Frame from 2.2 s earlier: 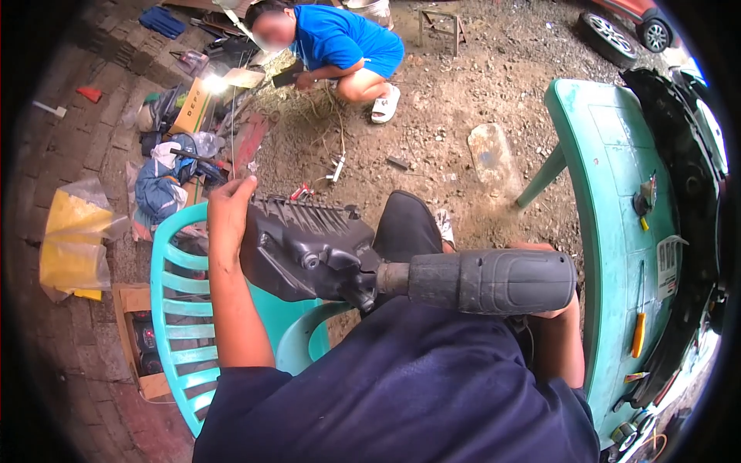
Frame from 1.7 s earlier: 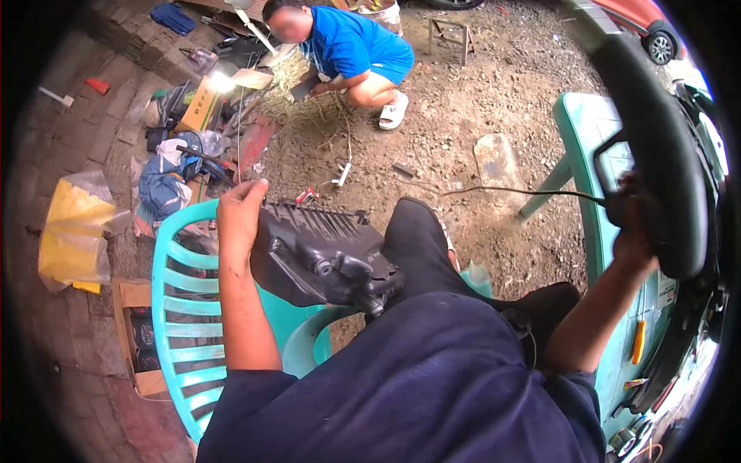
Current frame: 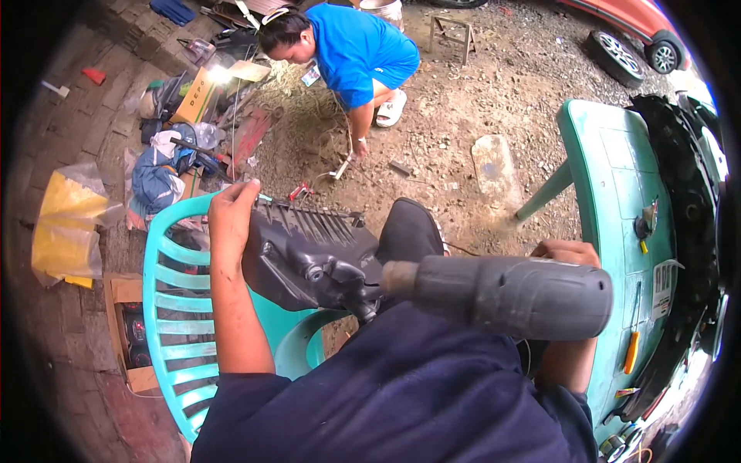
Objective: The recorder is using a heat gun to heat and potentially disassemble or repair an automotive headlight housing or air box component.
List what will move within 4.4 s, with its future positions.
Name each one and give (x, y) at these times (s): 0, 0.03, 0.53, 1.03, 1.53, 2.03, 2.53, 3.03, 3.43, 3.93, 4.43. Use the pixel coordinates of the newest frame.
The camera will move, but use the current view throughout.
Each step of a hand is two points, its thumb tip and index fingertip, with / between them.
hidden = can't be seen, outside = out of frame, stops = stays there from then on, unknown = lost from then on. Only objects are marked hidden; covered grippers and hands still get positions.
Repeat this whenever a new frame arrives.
black heat gun: (504, 296) (496, 299) (489, 304) (697, 230) (671, 210) (452, 68) (392, 63) (410, 21) (430, 31) (530, 71) (566, 87)
black plastic air box housing: (310, 259) (309, 261) (319, 256) (321, 256) (319, 254) (362, 248) (396, 229) (409, 239) (415, 238) (409, 247) (426, 246)
left hand: (256, 180)/(257, 187) (257, 179)/(258, 186) (263, 174)/(262, 182) (260, 176)/(259, 183) (258, 173)/(257, 182) (340, 140)/(329, 125) (375, 124)/(364, 125) (391, 120)/(388, 116) (404, 129)/(396, 125) (424, 136)/(408, 124) (454, 133)/(440, 120)
right hand: (540, 274)/(547, 261) (533, 287)/(538, 270) (524, 332)/(519, 291) (671, 285)/(669, 255) (665, 210)/(660, 172) (476, 138)/(473, 115) (412, 116)/(423, 91) (426, 77)/(426, 58) (447, 88)/(440, 54) (516, 140)/(524, 106) (545, 149)/(556, 125)

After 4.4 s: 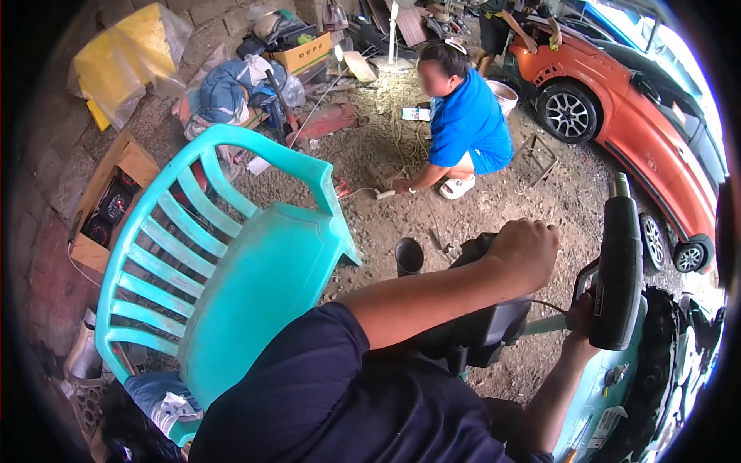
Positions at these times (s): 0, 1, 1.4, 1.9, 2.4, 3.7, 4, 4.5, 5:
black heat gun: (618, 269) (607, 270) (605, 269) (603, 272) (611, 272) (544, 356) (521, 376) (519, 375) (542, 382)
black plastic air box housing: (477, 324) (478, 323) (478, 325) (479, 328) (475, 323) (436, 275) (435, 270) (422, 272) (394, 280)
left hand: (544, 260)/(540, 245) (543, 264)/(540, 247) (540, 264)/(541, 250) (538, 265)/(541, 252) (535, 261)/(534, 245) (467, 199)/(455, 185) (462, 195)/(445, 183) (458, 197)/(440, 179) (402, 197)/(398, 183)
right hand: (584, 299)/(597, 287) (578, 300)/(592, 286) (576, 299)/(591, 285) (577, 303)/(588, 288) (582, 301)/(594, 291) (570, 374)/(562, 365) (528, 404)/(531, 383) (525, 407)/(532, 387) (546, 408)/(557, 397)

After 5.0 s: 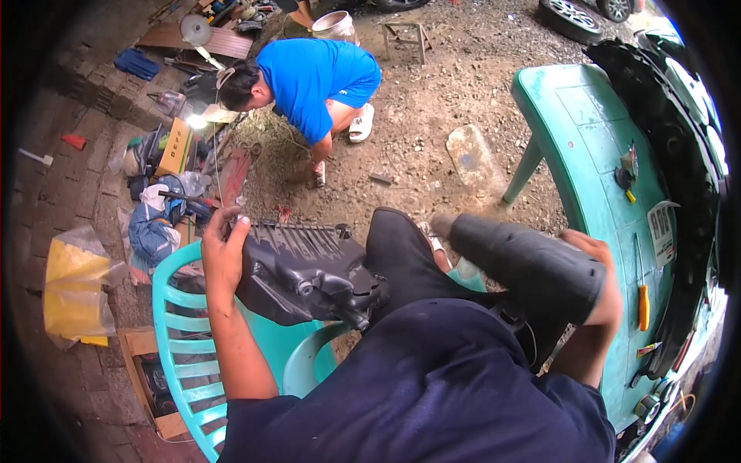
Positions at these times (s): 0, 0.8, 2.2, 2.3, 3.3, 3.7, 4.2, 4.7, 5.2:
black heat gun: (521, 264) (500, 271) (654, 221) (636, 231) (478, 263) (513, 86) (591, 50) (561, 86) (469, 123)
black plastic air box housing: (306, 275) (306, 243) (306, 266) (305, 266) (305, 268) (307, 265) (308, 266) (307, 268) (298, 258)
left hand: (245, 220)/(242, 210) (251, 203)/(248, 196) (246, 211)/(244, 204) (246, 211)/(244, 204) (246, 210)/(243, 202) (248, 204)/(245, 197) (246, 209)/(244, 203) (243, 211)/(243, 204) (240, 209)/(239, 202)
right hand: (547, 293)/(559, 267) (542, 303)/(543, 271) (671, 251)/(688, 225) (654, 253)/(668, 229) (519, 286)/(518, 255) (510, 145)/(514, 113) (555, 68)/(566, 44) (537, 133)/(546, 107) (483, 178)/(504, 140)

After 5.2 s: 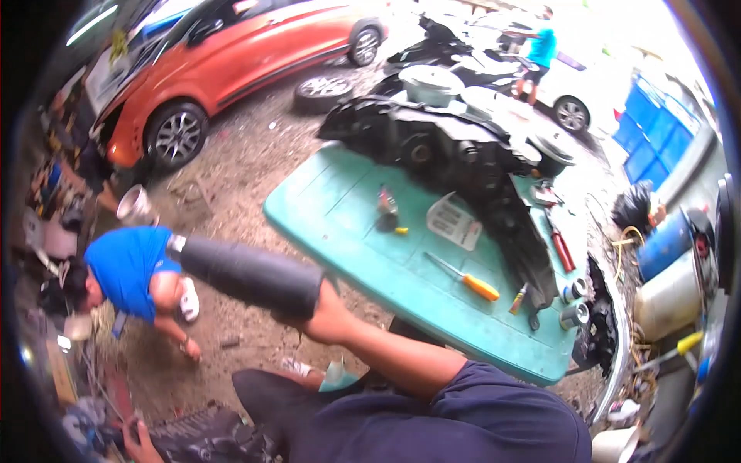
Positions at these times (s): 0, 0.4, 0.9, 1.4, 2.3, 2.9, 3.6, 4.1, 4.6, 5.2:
black heat gun: (245, 275) (252, 313) (280, 382) (328, 385) (322, 383) (252, 258) hidden hidden hidden (379, 115)
black plastic air box housing: (208, 438) (206, 421) (207, 440) (214, 439) stops
left hand: (141, 417)/(137, 411) (144, 398)/(138, 395) (138, 403)/(135, 399) (144, 408)/(140, 405) stops
right hand: (277, 310)/(278, 269) (289, 341)/(272, 312) (328, 389)/(293, 358) (346, 378)/(340, 365) (358, 380)/(340, 363) (289, 286)/(280, 256) unknown

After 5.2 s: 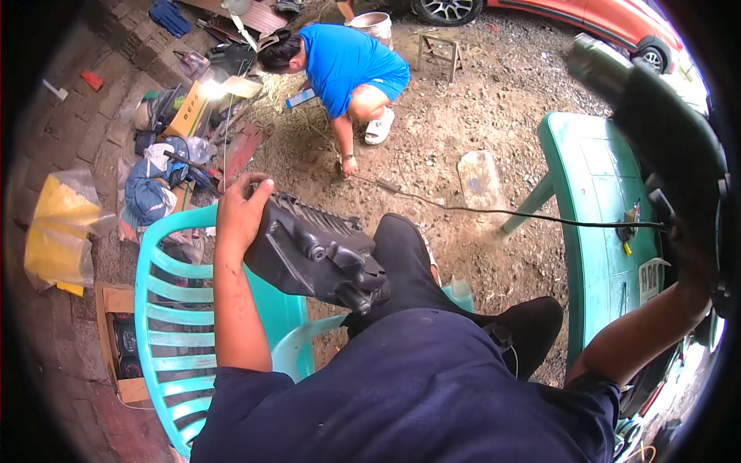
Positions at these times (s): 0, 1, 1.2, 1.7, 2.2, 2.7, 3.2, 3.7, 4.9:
black heat gun: (671, 145) (537, 266) (533, 274) (537, 232) (552, 262) (531, 285) (494, 268) (487, 271) (625, 190)
left hand: (269, 181)/(263, 178) (278, 176)/(267, 173) (275, 175)/(262, 172) (268, 176)/(249, 176) (262, 182)/(245, 181) (271, 175)/(253, 174) (264, 176)/(248, 175) (269, 177)/(257, 175) (268, 176)/(256, 175)
right hand: (678, 269)/(680, 262) (590, 309)/(584, 251) (578, 298)/(569, 255) (587, 231)/(577, 188) (609, 281)/(580, 220) (598, 292)/(571, 228) (568, 296)/(538, 233) (556, 290)/(524, 235) (658, 237)/(666, 203)

